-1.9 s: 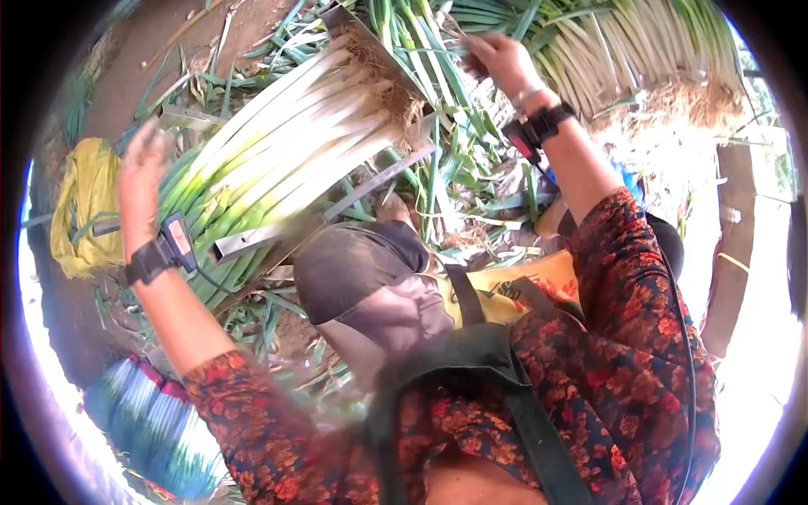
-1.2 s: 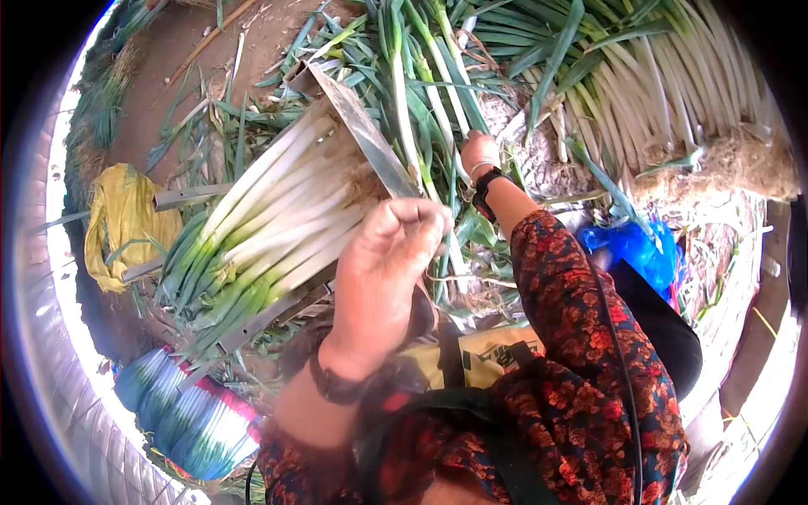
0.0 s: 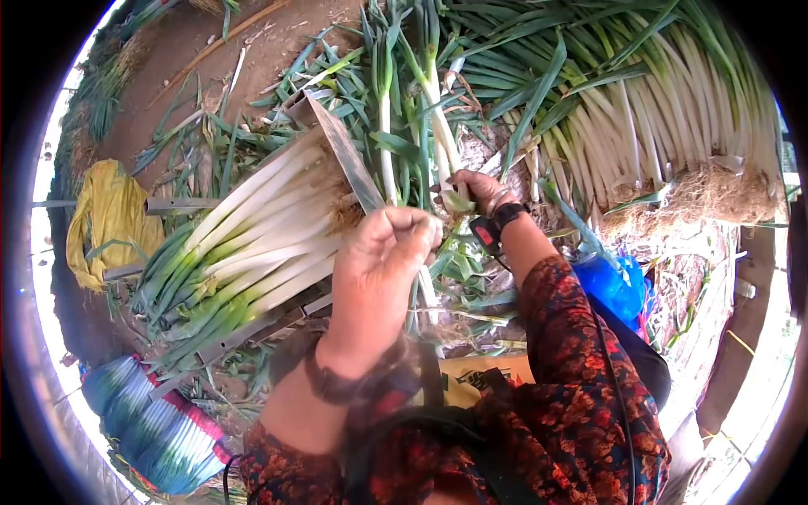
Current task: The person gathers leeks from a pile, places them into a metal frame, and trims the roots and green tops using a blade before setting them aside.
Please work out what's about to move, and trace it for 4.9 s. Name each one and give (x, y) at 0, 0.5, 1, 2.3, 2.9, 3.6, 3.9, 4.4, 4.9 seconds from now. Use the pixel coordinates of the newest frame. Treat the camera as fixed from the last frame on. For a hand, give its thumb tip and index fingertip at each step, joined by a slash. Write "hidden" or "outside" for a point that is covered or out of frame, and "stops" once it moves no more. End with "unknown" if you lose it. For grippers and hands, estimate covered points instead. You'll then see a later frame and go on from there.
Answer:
small bunch of leeks: (438, 114) (455, 176) (400, 308) (162, 468) (246, 317) (263, 298) hidden hidden hidden
small bunch of leeks: hidden hidden hidden hidden hidden hidden hidden (392, 177) (548, 119)
left hand: (424, 228)/(431, 223) (439, 206)/(442, 199) (434, 172)/(449, 180) (117, 438)/(100, 414) (201, 318)/(216, 323) (203, 342)/(198, 339) (138, 358)/(131, 340) (237, 227)/(226, 206) (282, 226)/(264, 201)
right hand: (450, 173)/(440, 175) (481, 226)/(468, 230) (504, 390)/(511, 365) (278, 455)/(288, 429) (335, 254)/(329, 229) (377, 336)/(357, 318) (441, 313)/(441, 310) (419, 286)/(433, 281) (540, 166)/(537, 157)

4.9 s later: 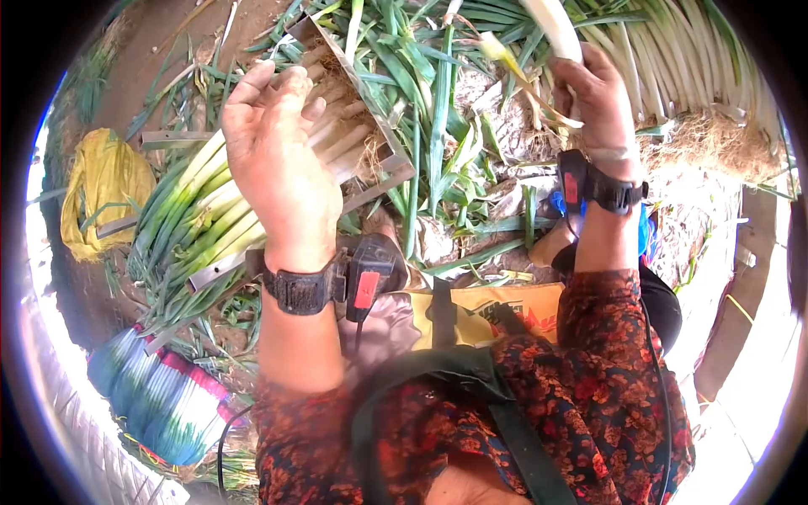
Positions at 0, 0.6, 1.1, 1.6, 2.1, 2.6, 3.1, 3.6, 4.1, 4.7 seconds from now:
small bunch of leeks: (549, 19) (417, 66) (468, 61) (429, 67) (402, 123) (407, 142) (312, 96) (245, 112) (145, 231) (235, 183)
left hand: (289, 84)/(271, 69) (313, 73)/(307, 61) (333, 59)/(323, 50) (318, 32)/(428, 10) (409, 62)/(412, 23) (333, 83)/(413, 31) (230, 66)/(261, 42) (235, 94)/(255, 66) (108, 253)/(113, 218) (214, 202)/(207, 183)
right hand: (544, 57)/(541, 54) (422, 130)/(431, 134) (485, 96)/(460, 100) (512, 273)/(479, 235) (508, 195)/(497, 172) (475, 216)/(435, 204) (550, 218)/(550, 215) (418, 216)/(439, 181) (291, 227)/(284, 176) (286, 167)/(294, 116)

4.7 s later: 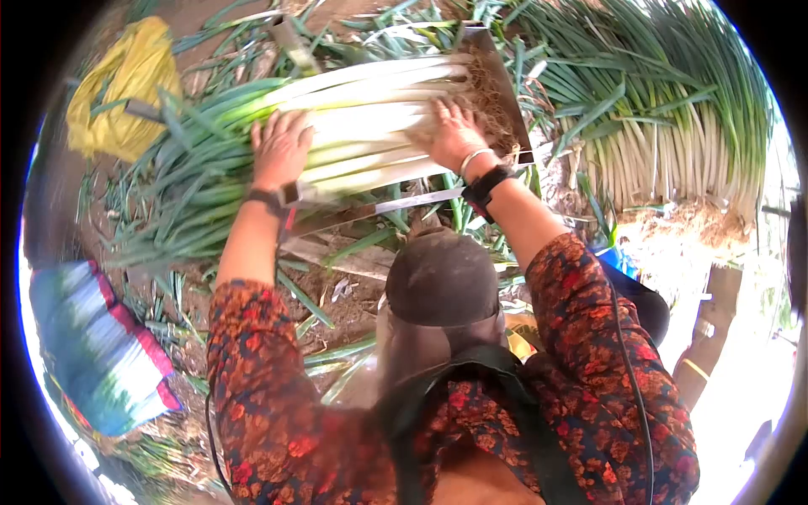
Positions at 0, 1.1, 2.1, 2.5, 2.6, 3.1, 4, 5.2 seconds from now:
single leek: hidden (464, 49) outside (326, 118) (323, 124) (306, 130) hidden hidden
left hand: (308, 132)/(306, 111) (307, 130)/(309, 113) (311, 130)/(305, 117) (309, 133)/(300, 113) (307, 130)/(296, 106) (196, 147)/(195, 152) (229, 200)/(213, 185) (401, 129)/(390, 83)
right hand: (415, 133)/(437, 95) (450, 92)/(450, 100) (516, 85)/(516, 65) (411, 100)/(416, 90) (407, 103)/(414, 89) (403, 106)/(414, 84) (601, 108)/(598, 107) (677, 193)/(681, 196)

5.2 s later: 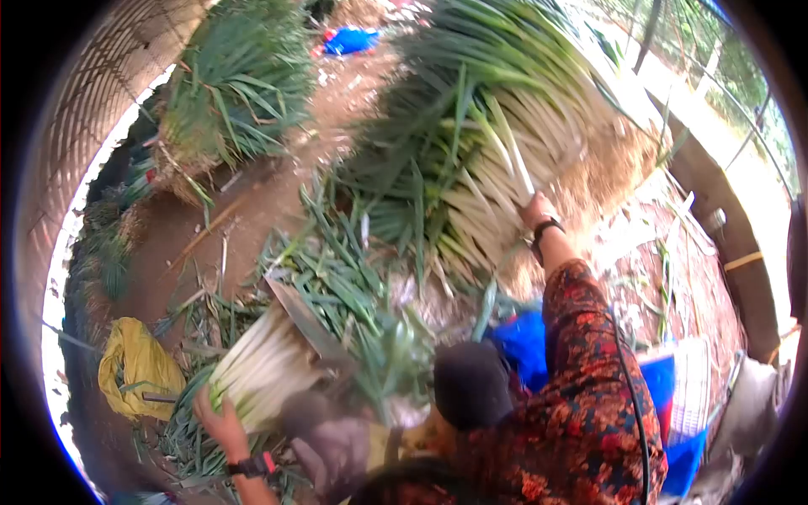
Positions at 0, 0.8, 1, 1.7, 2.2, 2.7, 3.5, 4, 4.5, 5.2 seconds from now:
pair of leeks: (505, 145) (456, 304) (420, 319) (236, 384) (241, 415) (248, 404) hidden hidden hidden hidden
large bunch of leeks: hidden hidden hidden hidden hidden hidden (580, 79) (556, 92) (537, 103) (482, 236)
left hand: (223, 400)/(205, 387) (455, 275)/(465, 287) (383, 270)/(407, 280) (192, 364)/(198, 351) (217, 427)/(229, 429) (232, 414)/(226, 408) (212, 452)/(202, 450) unknown
right hand: (524, 206)/(534, 199) (495, 414)/(481, 397) (486, 448)/(473, 430) (367, 441)/(343, 412) (287, 370)/(282, 360) (293, 368)/(289, 357) (416, 252)/(417, 253) unknown

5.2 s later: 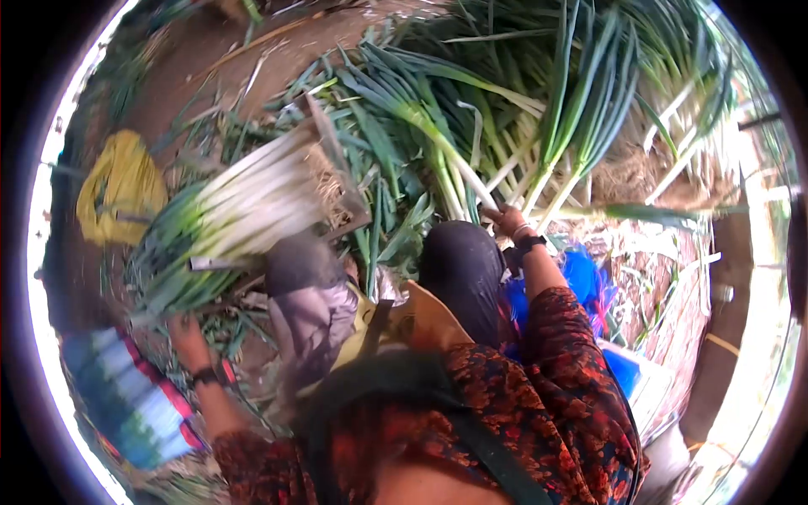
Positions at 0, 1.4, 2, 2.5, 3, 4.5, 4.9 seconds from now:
single leek: (444, 145) (224, 263) (184, 183) (228, 168) (228, 169) hidden hidden
small bunch of leeks: hidden hidden hidden hidden hidden (553, 159) (422, 110)
left hand: (190, 314)/(183, 312) (179, 272)/(185, 255) (154, 210)/(145, 195) (199, 192)/(198, 178) (203, 189)/(202, 178) (443, 147)/(468, 128) (430, 151)/(428, 149)
right hand: (482, 213)/(490, 212) (335, 264)/(310, 224) (263, 136)/(262, 128) (305, 132)/(305, 123) (292, 140)/(299, 137) (515, 213)/(534, 204) (472, 205)/(484, 170)

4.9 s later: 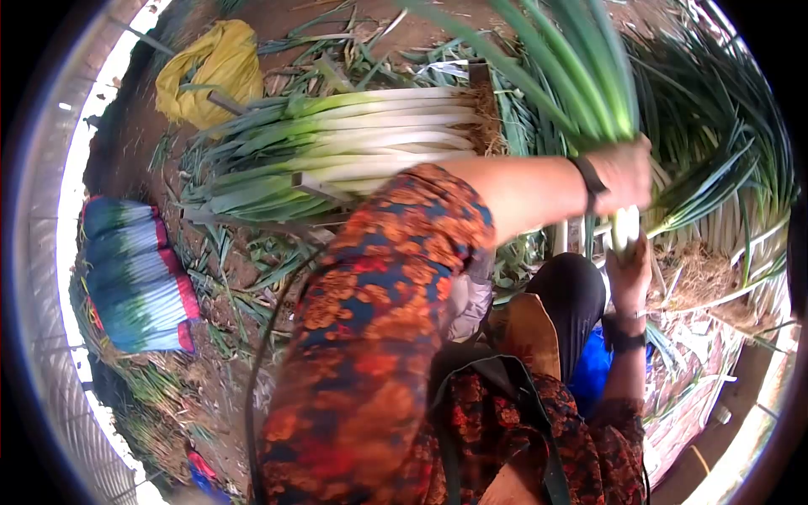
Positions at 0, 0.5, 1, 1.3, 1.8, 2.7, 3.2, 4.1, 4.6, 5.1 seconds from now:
small bunch of leeks: (619, 151) (256, 104) (359, 101) (347, 104) (347, 103) hidden hidden hidden hidden hidden
single leek: hidden hidden hidden hidden hidden (690, 213) (669, 226) (499, 160) (271, 86) (372, 81)
left hand: (614, 192)/(614, 190) (209, 118)/(216, 90) (325, 127)/(326, 106) (323, 131)/(327, 111) (305, 81)/(310, 73) (269, 95)/(265, 83) (379, 80)/(384, 62) (475, 151)/(476, 153) (254, 107)/(252, 88) (310, 106)/(317, 90)
right hand: (614, 252)/(635, 227) (318, 114)/(314, 83) (437, 108)/(448, 87) (417, 103)/(439, 83) (419, 105)/(440, 84) (592, 135)/(580, 124) (628, 236)/(626, 241) (553, 193)/(555, 162) (399, 80)/(397, 70) (453, 102)/(457, 104)

